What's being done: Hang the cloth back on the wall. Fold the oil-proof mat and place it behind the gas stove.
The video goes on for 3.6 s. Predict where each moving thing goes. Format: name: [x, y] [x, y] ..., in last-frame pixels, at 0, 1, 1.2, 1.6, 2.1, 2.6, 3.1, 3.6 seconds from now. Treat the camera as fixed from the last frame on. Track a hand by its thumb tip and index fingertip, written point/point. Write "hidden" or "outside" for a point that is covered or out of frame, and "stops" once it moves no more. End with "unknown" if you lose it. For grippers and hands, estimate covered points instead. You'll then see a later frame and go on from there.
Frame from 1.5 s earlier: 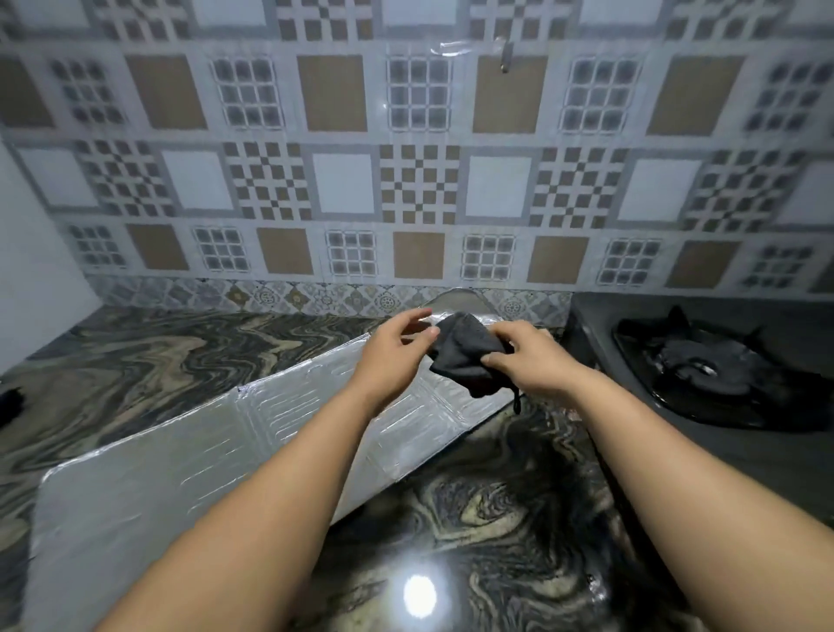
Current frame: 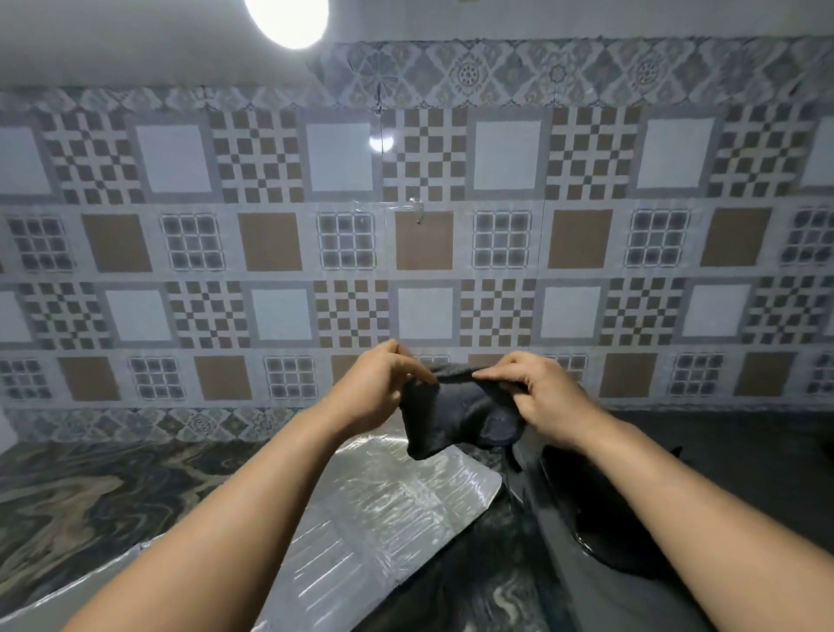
dark gray cloth: [459, 410] [432, 245] [429, 252] [416, 244] [416, 244] [416, 244] [416, 244] hidden
silver foil oil-proof mat: [341, 550] [341, 550] [341, 550] [341, 550] [341, 550] [341, 550] [341, 550] [196, 608]
left hand: [410, 379]/[436, 383] [401, 222]/[401, 213] [392, 241]/[412, 226] [388, 274]/[389, 253] [348, 412]/[349, 393] outside outside outside
right hand: [505, 393]/[472, 373] [445, 224]/[430, 206] [443, 242]/[429, 220] [451, 287]/[452, 261] [453, 409]/[442, 375] [374, 606]/[356, 547] [295, 586]/[288, 556] [249, 513]/[241, 498]

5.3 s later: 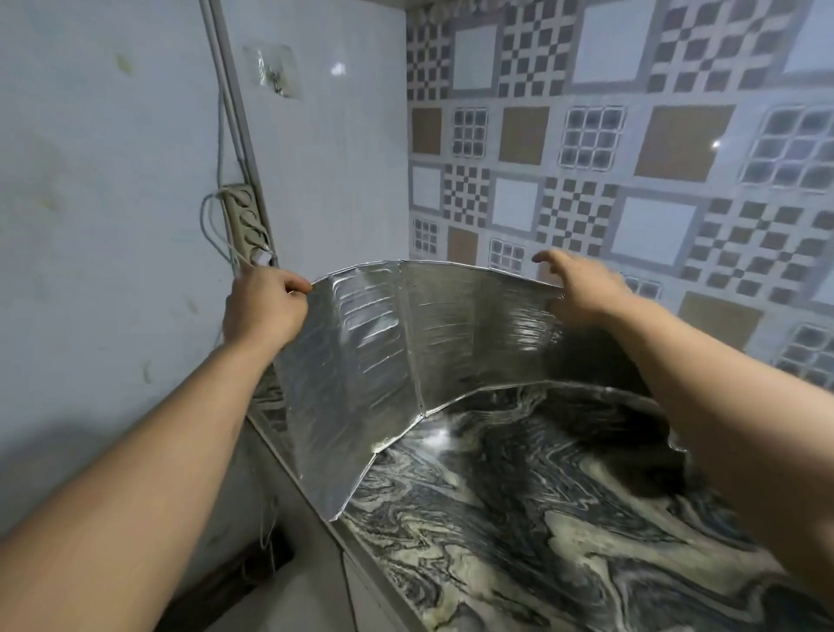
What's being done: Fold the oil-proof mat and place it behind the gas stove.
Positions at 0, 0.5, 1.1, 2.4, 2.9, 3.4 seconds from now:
silver foil oil-proof mat: [463, 332] [470, 320] [486, 318] outside outside outside
left hand: [295, 289]/[313, 284] [297, 281]/[314, 273] [308, 271]/[320, 265] [695, 289]/[704, 275] outside outside
right hand: [546, 306]/[532, 259] [616, 349]/[636, 308] [713, 302]/[692, 268] outside unknown

